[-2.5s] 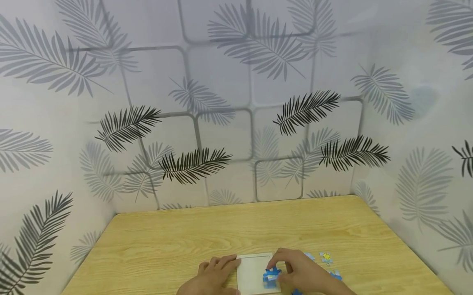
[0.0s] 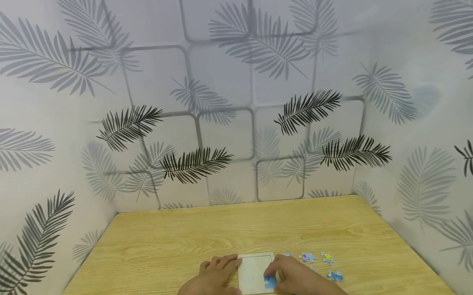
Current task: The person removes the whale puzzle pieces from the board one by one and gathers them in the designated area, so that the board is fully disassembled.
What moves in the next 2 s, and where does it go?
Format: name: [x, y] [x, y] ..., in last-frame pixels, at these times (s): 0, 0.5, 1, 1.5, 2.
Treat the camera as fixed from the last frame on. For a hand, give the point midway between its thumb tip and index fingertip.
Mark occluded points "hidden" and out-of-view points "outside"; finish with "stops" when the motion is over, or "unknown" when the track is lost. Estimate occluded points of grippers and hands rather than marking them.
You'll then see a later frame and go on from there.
light blue puzzle corner piece: [271, 282] [271, 281] [291, 273] [331, 285] [344, 292]
right hand: [268, 274] [267, 273] [285, 264] [325, 275] [336, 284]

